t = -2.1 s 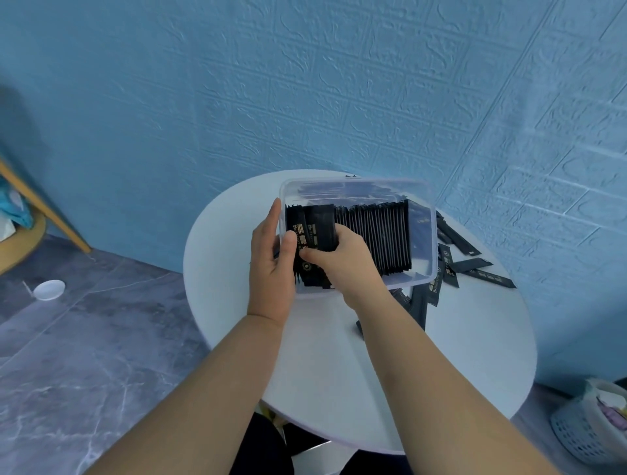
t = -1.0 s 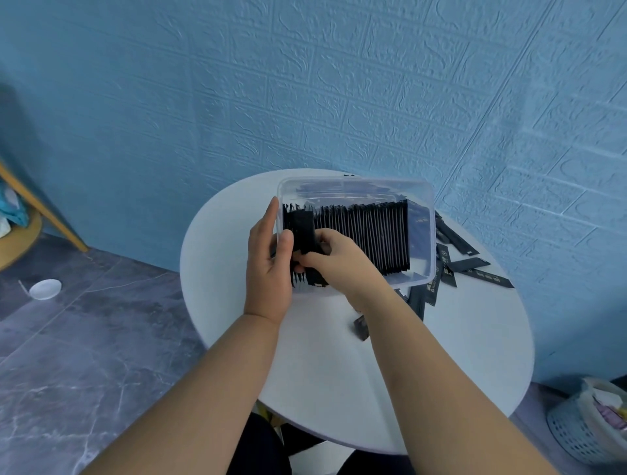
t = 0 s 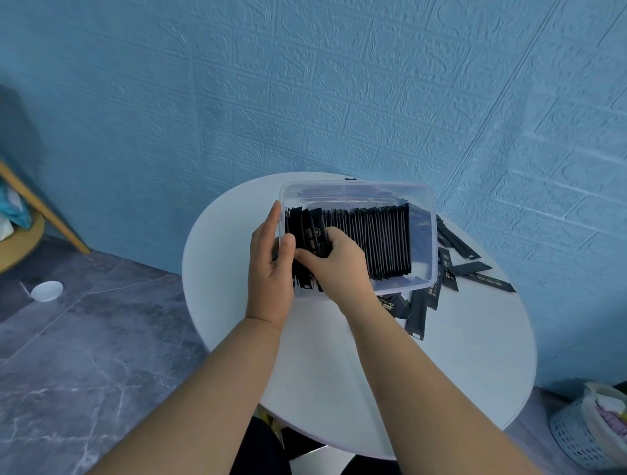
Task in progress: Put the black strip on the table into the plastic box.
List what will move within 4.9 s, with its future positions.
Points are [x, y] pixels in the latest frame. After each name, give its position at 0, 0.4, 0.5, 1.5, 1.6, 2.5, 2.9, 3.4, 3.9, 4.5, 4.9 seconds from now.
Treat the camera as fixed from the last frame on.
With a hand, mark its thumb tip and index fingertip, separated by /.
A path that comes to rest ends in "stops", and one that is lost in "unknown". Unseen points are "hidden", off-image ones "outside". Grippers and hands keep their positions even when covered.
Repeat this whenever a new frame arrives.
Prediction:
clear plastic box: [359, 239] [358, 239] [359, 239] [358, 239] [358, 239] [358, 238] [358, 239] [348, 238] stops
bunch of black strips: hidden hidden hidden hidden hidden hidden hidden hidden [444, 278] [433, 316] [419, 326]
left hand: [288, 235]/[280, 203] [288, 236]/[280, 203] [288, 235]/[279, 204] [289, 236]/[279, 204] [288, 235]/[279, 204] [287, 235]/[278, 203] [287, 236]/[278, 203] [280, 235]/[269, 203] stops
right hand: [294, 246]/[307, 248] [295, 249]/[300, 251] [301, 249]/[302, 246] [315, 237]/[311, 240] [308, 236]/[309, 229] [296, 247]/[305, 249] [297, 246]/[304, 249] [369, 247]/[366, 242] [441, 274]/[452, 259] [435, 314]/[457, 301] [434, 322]/[437, 307]

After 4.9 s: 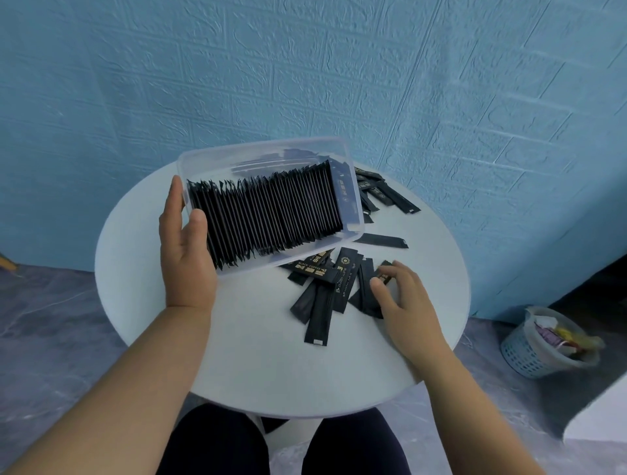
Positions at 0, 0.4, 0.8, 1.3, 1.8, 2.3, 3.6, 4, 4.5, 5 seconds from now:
bunch of black strips: [361, 285] [341, 292] [373, 295] [379, 274] [318, 184] [254, 206] [255, 214] [255, 216] stops
right hand: [372, 279]/[376, 264] [320, 290]/[343, 256] [359, 298]/[389, 257] [375, 291]/[380, 286] [293, 195]/[295, 183] [235, 213]/[245, 209] [239, 220]/[248, 211] [235, 219]/[248, 214] [242, 224]/[248, 221] [245, 214]/[248, 216]

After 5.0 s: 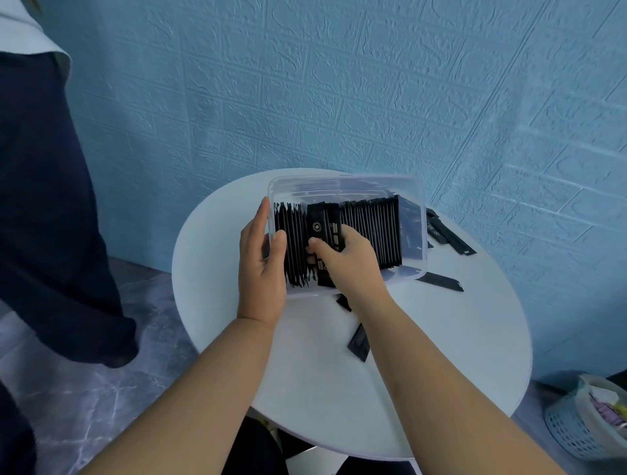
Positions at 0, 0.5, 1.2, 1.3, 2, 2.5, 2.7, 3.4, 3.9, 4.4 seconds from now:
clear plastic box: [348, 234] [348, 233] [348, 234] [348, 234] [348, 233] [348, 233] [347, 234] [347, 233] [325, 224] [322, 223]
left hand: [280, 234]/[266, 200] [280, 233]/[267, 201] [280, 233]/[266, 200] [280, 233]/[266, 199] [280, 232]/[266, 200] [280, 233]/[267, 201] [280, 233]/[266, 201] [280, 233]/[266, 200] [257, 228]/[241, 199] [254, 228]/[235, 201]
right hand: [312, 239]/[313, 240] [317, 239]/[323, 236] [312, 244]/[320, 245] [311, 243]/[321, 242] [312, 236]/[320, 248] [324, 232]/[326, 254] [330, 228]/[326, 230] [310, 237]/[315, 226] [428, 263]/[424, 252] [411, 326]/[406, 299]

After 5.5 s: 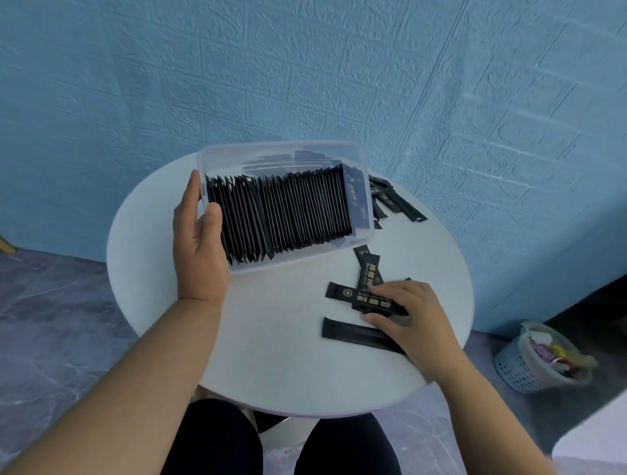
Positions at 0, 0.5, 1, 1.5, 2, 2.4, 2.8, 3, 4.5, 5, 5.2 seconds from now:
bunch of black strips: [368, 293] [376, 284] [365, 278] [401, 248] [297, 193] [286, 212] [285, 206] [289, 207] [274, 218] hidden hidden
right hand: [364, 316]/[366, 287] [366, 284]/[385, 262] [350, 278]/[360, 277] [393, 252]/[392, 252] [292, 200]/[297, 199] [275, 212]/[285, 213] [281, 199]/[280, 207] [279, 200]/[281, 207] [259, 211]/[275, 210] [276, 207]/[284, 198] [357, 248]/[359, 237]

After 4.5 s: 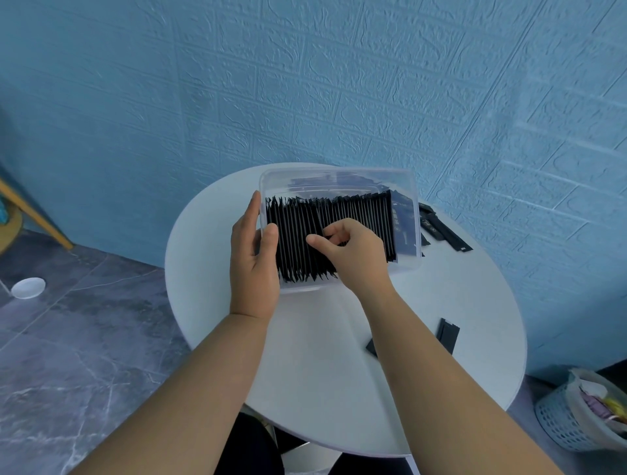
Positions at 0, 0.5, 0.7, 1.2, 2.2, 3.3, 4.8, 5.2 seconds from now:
clear plastic box: [339, 227] [339, 228] [336, 227] [333, 228] [335, 230] [340, 230] [309, 238] [291, 252]
small stack of black strips: [374, 350] [374, 350] [374, 350] [423, 372] [416, 324] [337, 237] hidden hidden
left hand: [271, 228]/[255, 195] [270, 225]/[254, 194] [268, 226]/[250, 194] [267, 227]/[248, 194] [268, 227]/[251, 196] [271, 228]/[256, 195] [227, 223]/[217, 190] [197, 228]/[191, 195]
right hand: [308, 234]/[323, 233] [326, 232]/[334, 223] [405, 279]/[408, 267] [425, 341]/[426, 317] [402, 315]/[409, 308] [336, 229]/[334, 227] [291, 264]/[294, 230] [261, 314]/[270, 252]

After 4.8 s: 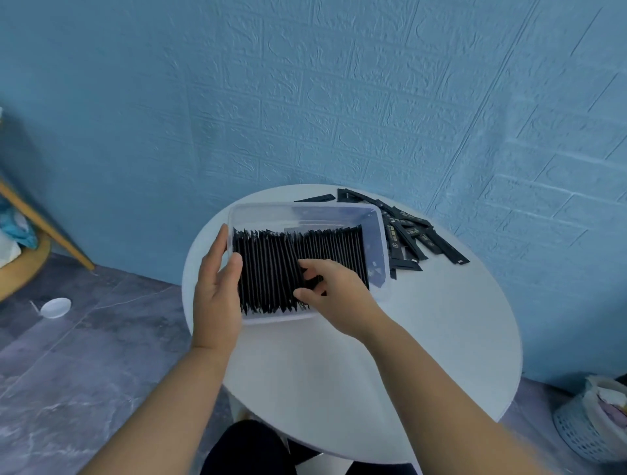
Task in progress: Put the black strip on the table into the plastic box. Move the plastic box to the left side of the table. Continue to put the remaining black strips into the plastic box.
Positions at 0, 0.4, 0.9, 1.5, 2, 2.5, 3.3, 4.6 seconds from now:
clear plastic box: [309, 262] [293, 275] [299, 277] [290, 278] [272, 273] [278, 271] [293, 273] [293, 273]
bunch of black strips: hidden hidden hidden hidden [381, 250] [376, 269] [406, 299] [443, 237]
left hand: [236, 252]/[227, 225] [211, 258]/[205, 229] [289, 323]/[274, 271] [294, 332]/[277, 277] [267, 328]/[267, 263] [278, 320]/[272, 262] [293, 313]/[268, 286] [320, 314]/[292, 286]
right hand: [293, 286]/[296, 254] [268, 333]/[274, 276] [277, 334]/[281, 282] [295, 332]/[289, 300] [375, 248]/[387, 233] [354, 258]/[360, 247] [412, 280]/[412, 270] [426, 222]/[423, 233]

